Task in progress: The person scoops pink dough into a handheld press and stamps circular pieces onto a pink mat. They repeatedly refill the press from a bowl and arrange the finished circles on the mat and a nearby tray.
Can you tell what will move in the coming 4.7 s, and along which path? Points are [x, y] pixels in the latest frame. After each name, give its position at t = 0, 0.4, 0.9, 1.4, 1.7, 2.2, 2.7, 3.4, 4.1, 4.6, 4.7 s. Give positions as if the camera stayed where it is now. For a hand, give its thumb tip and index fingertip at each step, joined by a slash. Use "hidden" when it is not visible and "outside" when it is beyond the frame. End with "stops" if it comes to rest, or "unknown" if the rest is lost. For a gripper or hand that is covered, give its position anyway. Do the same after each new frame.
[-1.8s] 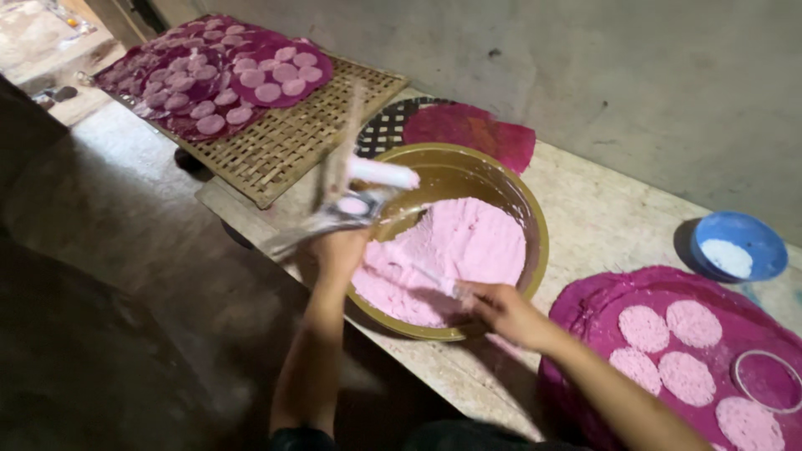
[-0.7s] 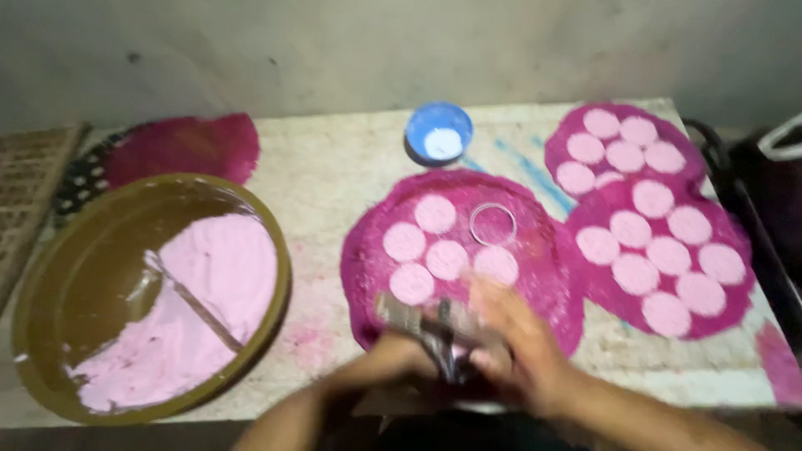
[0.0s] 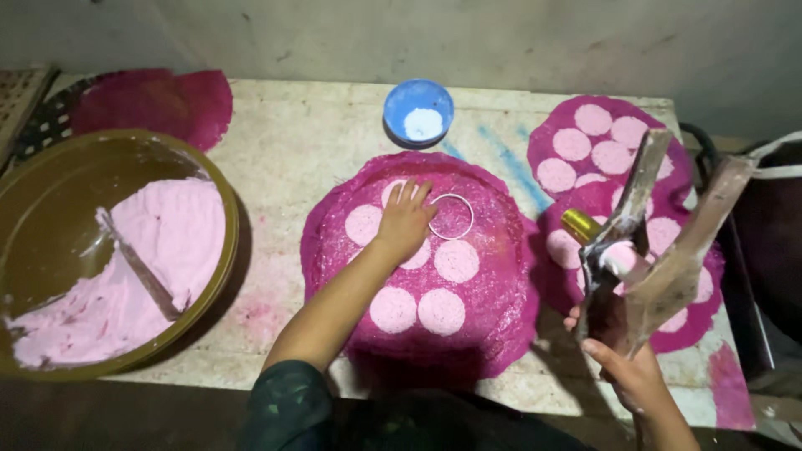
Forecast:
wooden dough press with brass tube: [633, 257] [469, 266] [466, 190] [450, 192] [464, 182] [442, 184] [449, 179] [550, 192] [640, 251] [335, 159] [308, 156]
white plastic ring: [449, 215] [441, 210] [427, 200] [427, 200] [427, 200] [427, 200] [427, 200] [445, 210] [411, 192] [293, 340] [290, 335]
left hand: [425, 227]/[432, 212] [378, 170]/[439, 154] [387, 135]/[396, 128] [371, 140]/[384, 138] [393, 129]/[403, 132] [374, 125]/[380, 128] [386, 122]/[391, 122] [411, 216]/[454, 176] [408, 233]/[401, 153] [308, 350]/[267, 308] [299, 349]/[265, 308]
right hand: [587, 348]/[586, 312] [541, 292]/[497, 315] [519, 210]/[523, 256] [483, 205]/[495, 219] [499, 200]/[515, 233] [472, 206]/[478, 232] [480, 193]/[494, 227] [576, 253]/[545, 259] [629, 320]/[594, 306] [350, 205]/[375, 192] [313, 194]/[340, 178]

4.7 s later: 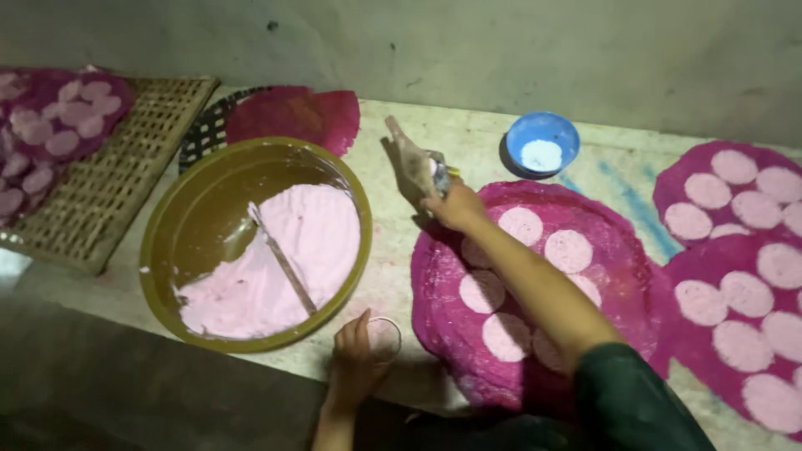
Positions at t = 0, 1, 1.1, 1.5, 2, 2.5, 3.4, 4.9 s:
wooden dough press with brass tube: [420, 165] [377, 178] stops
white plastic ring: [380, 340] [362, 328] [360, 327] [354, 323] stops
pink mat with dough circles: [536, 291] [511, 279] [515, 280] [509, 275] [527, 269] [719, 353] [726, 353] [726, 353]
stack of red and pink mesh mats: hidden hidden hidden hidden [494, 372] [494, 372] [521, 295] [398, 79]
left hand: [391, 355]/[365, 309] [432, 272]/[427, 249] [434, 270]/[428, 246] [438, 258]/[431, 250] [489, 225]/[487, 222] [672, 280]/[671, 276] [431, 304]/[405, 285] [370, 304]/[362, 286]
right hand: [420, 204]/[445, 190] [612, 287]/[629, 281] [616, 287]/[632, 284] [622, 276]/[627, 274] [679, 282]/[678, 280] outside [593, 267]/[623, 232] [372, 15]/outside

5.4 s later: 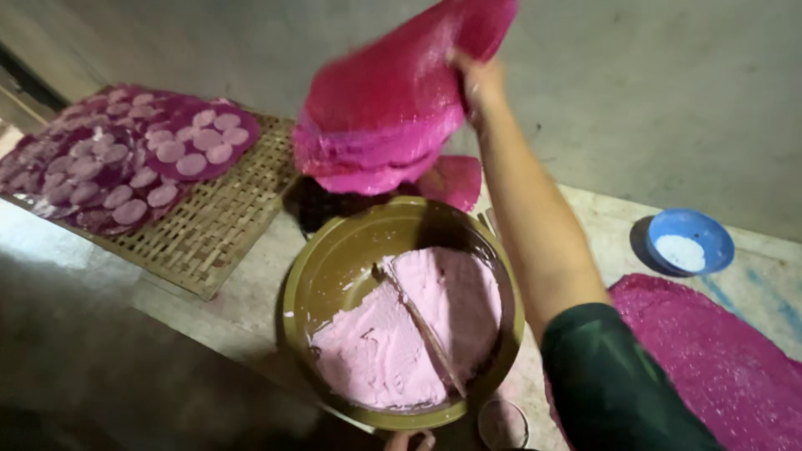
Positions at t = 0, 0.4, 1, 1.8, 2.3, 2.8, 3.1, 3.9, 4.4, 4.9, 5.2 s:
stack of red and pink mesh mats: [388, 106] [347, 185] stops
stack of magenta mesh mats: [708, 363] [708, 363] [730, 408] [694, 414] [788, 425] [567, 236] [471, 154] stops
black round tray with mesh mats: hidden hidden hidden hidden hidden [672, 394] [729, 386] [607, 243] [744, 363] [728, 414] [741, 414]
left hand: [435, 426]/[428, 403] [497, 430]/[499, 414] [615, 375]/[607, 361] [612, 421]/[600, 384] [586, 383]/[586, 378] [618, 411]/[590, 393] [619, 413]/[593, 382] [557, 346]/[554, 327] [610, 396]/[613, 385] [617, 424]/[618, 392] [572, 425]/[557, 386]
right hand: [450, 58]/[451, 53] [564, 229]/[577, 209] outside [755, 402]/outside outside unknown

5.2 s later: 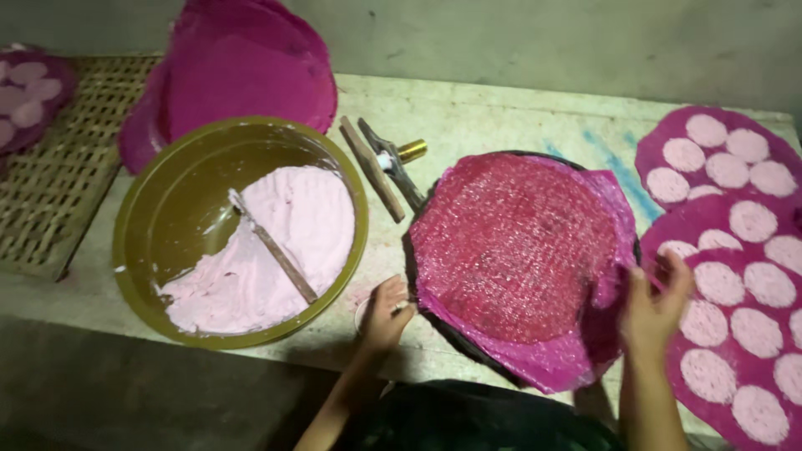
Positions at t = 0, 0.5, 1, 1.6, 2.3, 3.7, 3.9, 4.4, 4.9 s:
wooden dough press with brass tube: [385, 163] [374, 160] [569, 126] [507, 245] [497, 236] [514, 225] [604, 235] [676, 251] [463, 342]
white plastic ring: [376, 316] [373, 326] [470, 267] [480, 267] [480, 267] [480, 267] [488, 266] [486, 246] [462, 210]
left hand: [411, 305]/[398, 277] [356, 326]/[349, 320] [449, 259]/[445, 251] [399, 191]/[424, 196] [405, 191]/[423, 202] [453, 231]/[449, 200] [489, 298]/[477, 230] [494, 276]/[484, 209] [457, 282]/[480, 225]
right hand: [625, 273]/[647, 256] [381, 177]/[392, 137] [574, 193]/[545, 157] [547, 241]/[567, 289] [534, 240]/[548, 255] [573, 256]/[544, 271] [647, 281]/[600, 294] [707, 305]/[647, 292] [557, 388]/[576, 330]

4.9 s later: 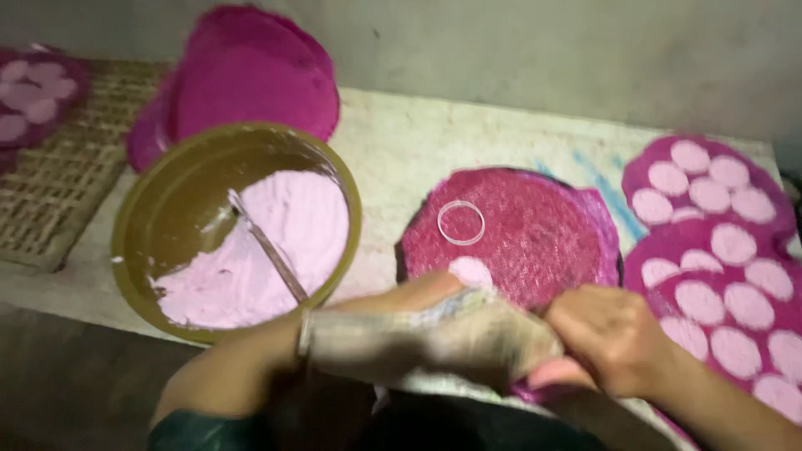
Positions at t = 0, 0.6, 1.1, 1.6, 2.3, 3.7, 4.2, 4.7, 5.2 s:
wooden dough press with brass tube: [451, 338] [282, 367] [211, 262] [189, 266] [62, 250] [30, 254] [107, 244] [104, 251] [45, 249]
wooden spatula: [272, 253] [272, 253] [272, 253] [272, 253] [262, 232] [251, 234] [273, 213] [213, 284] [214, 259]
left hand: [449, 280]/[475, 225] [253, 299]/[263, 274] [211, 304]/[226, 299] [195, 308]/[196, 305] [101, 271]/[88, 261] [73, 261]/[29, 254] [147, 255]/[136, 250] [144, 259]/[143, 257] [84, 256]/[77, 252]
right hand: [538, 382]/[561, 329] [330, 368]/[368, 339] [197, 214]/[146, 195] [202, 239]/[136, 258] [209, 231]/[222, 219] [262, 247]/[236, 231] [297, 241]/[271, 206] [212, 297]/[211, 284] [247, 278]/[224, 258]

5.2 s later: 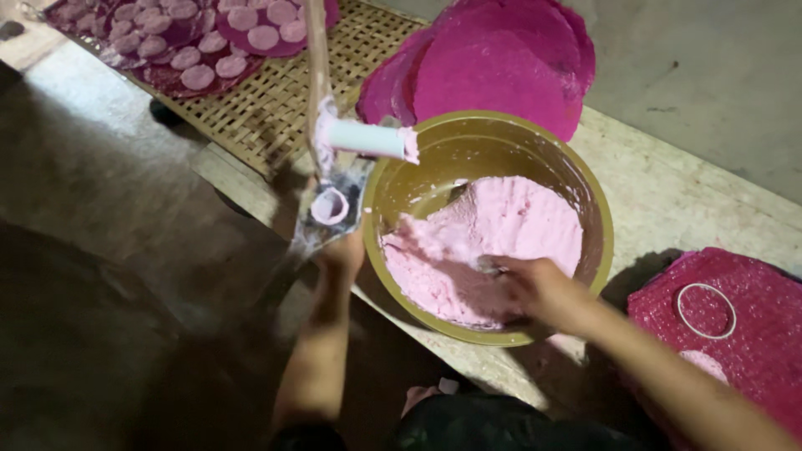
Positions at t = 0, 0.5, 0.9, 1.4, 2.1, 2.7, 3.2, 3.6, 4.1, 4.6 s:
wooden dough press with brass tube: [331, 185] [381, 178] [369, 170] [373, 171] [371, 175] [369, 164] [366, 162] [366, 156] [435, 193] [434, 193]
wooden spatula: [491, 266] [567, 273] [567, 273] [567, 273] [567, 273] [524, 256] [454, 248] [472, 296] [586, 218] [604, 235]
left hand: [358, 205]/[351, 198] [397, 194]/[384, 175] [392, 194]/[376, 170] [393, 198]/[384, 182] [389, 200]/[371, 172] [391, 196]/[381, 174] [386, 191]/[377, 173] [384, 187]/[375, 168] [469, 207]/[450, 156] [451, 214]/[440, 172]
right hand: [508, 296]/[481, 261] [459, 306]/[423, 285] [455, 296]/[424, 292] [428, 275]/[405, 258] [443, 260]/[416, 254] [543, 263]/[539, 267] [461, 254]/[447, 237] [509, 301]/[474, 274] [596, 223]/[562, 203] [619, 264]/[595, 226]

